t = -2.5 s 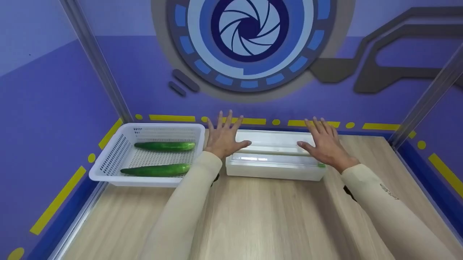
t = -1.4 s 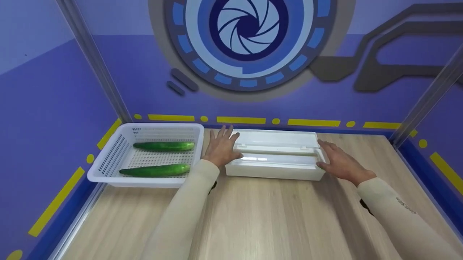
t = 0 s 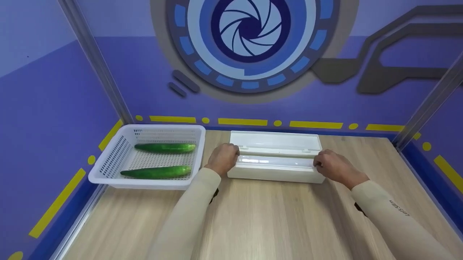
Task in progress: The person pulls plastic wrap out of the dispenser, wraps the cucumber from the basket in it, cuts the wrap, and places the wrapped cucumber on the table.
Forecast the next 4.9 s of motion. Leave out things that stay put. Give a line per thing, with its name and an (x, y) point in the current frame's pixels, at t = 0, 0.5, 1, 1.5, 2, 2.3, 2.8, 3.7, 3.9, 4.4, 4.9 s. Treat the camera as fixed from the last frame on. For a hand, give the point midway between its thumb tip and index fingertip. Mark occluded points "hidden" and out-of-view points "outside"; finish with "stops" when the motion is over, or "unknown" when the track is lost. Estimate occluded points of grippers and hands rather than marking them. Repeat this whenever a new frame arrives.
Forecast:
clear plastic wrap: (276, 161) (276, 161) (276, 161) (275, 158) (277, 156) (278, 154) (279, 149) (281, 141) (281, 140) (283, 137) (283, 145)
left hand: (240, 157) (240, 155) (240, 157) (243, 155) (242, 149) (241, 146) (241, 138) (241, 122) (241, 118) (240, 114) (240, 132)
right hand: (318, 170) (315, 170) (315, 163) (315, 156) (319, 152) (321, 148) (325, 141) (334, 125) (336, 122) (341, 116) (342, 140)

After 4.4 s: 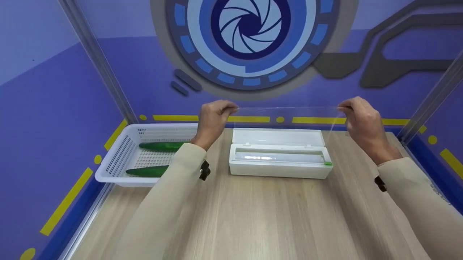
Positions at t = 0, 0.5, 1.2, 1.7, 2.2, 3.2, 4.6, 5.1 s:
clear plastic wrap: (284, 133) (285, 141) (281, 176) (281, 188) (283, 186) (280, 199) stops
left hand: (241, 111) (242, 129) (239, 193) (240, 213) (239, 208) (239, 224) (241, 226) (243, 223)
right hand: (342, 111) (344, 134) (330, 195) (334, 209) (343, 196) (326, 234) (323, 230) (321, 224)

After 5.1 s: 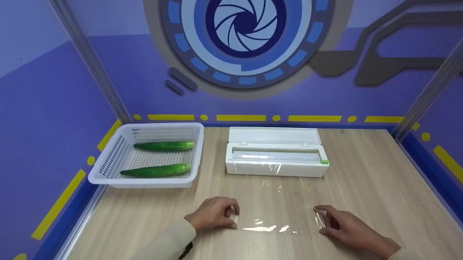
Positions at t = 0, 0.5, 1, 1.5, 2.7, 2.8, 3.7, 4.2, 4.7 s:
left hand: (240, 222) (241, 221) (241, 220) (239, 217) (206, 163) (202, 160) (179, 168) (177, 172) (177, 172)

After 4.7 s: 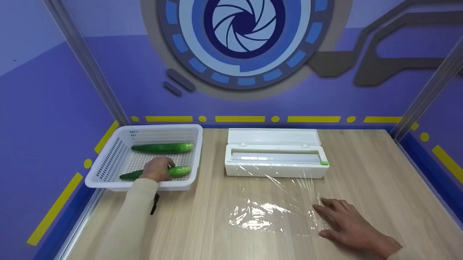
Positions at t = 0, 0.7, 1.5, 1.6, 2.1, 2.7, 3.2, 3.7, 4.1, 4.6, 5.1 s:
green cucumber: (156, 173) (159, 163) (190, 155) (197, 156) (216, 161) (239, 176) (253, 189) (260, 199) (261, 202) (262, 205) (264, 209)
left hand: (176, 174) (180, 160) (214, 155) (221, 156) (239, 163) (263, 181) (275, 195) (280, 205) (281, 207) (282, 211) (285, 215)

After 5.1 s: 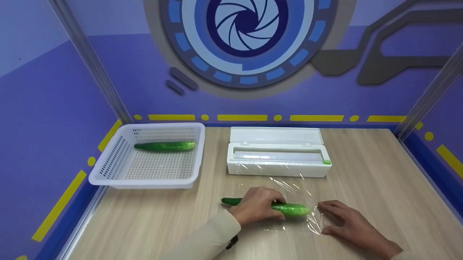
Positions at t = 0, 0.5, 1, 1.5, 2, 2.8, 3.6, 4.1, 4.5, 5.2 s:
green cucumber: (266, 207) (273, 211) (277, 212) stops
left hand: (287, 213) (294, 217) (299, 216) (294, 215) stops
right hand: (321, 220) (321, 219) (320, 220) (321, 219) (321, 220) (320, 221) (326, 225) (327, 236) (330, 231) (326, 224)

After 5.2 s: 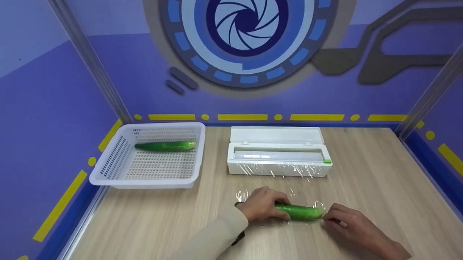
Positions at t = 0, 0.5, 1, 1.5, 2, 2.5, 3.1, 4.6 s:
left hand: (291, 215) (291, 214) (291, 214) (292, 215) (292, 215) (292, 214) (274, 206) (243, 224)
right hand: (327, 224) (331, 214) (321, 207) (317, 208) (317, 208) (314, 217) stops

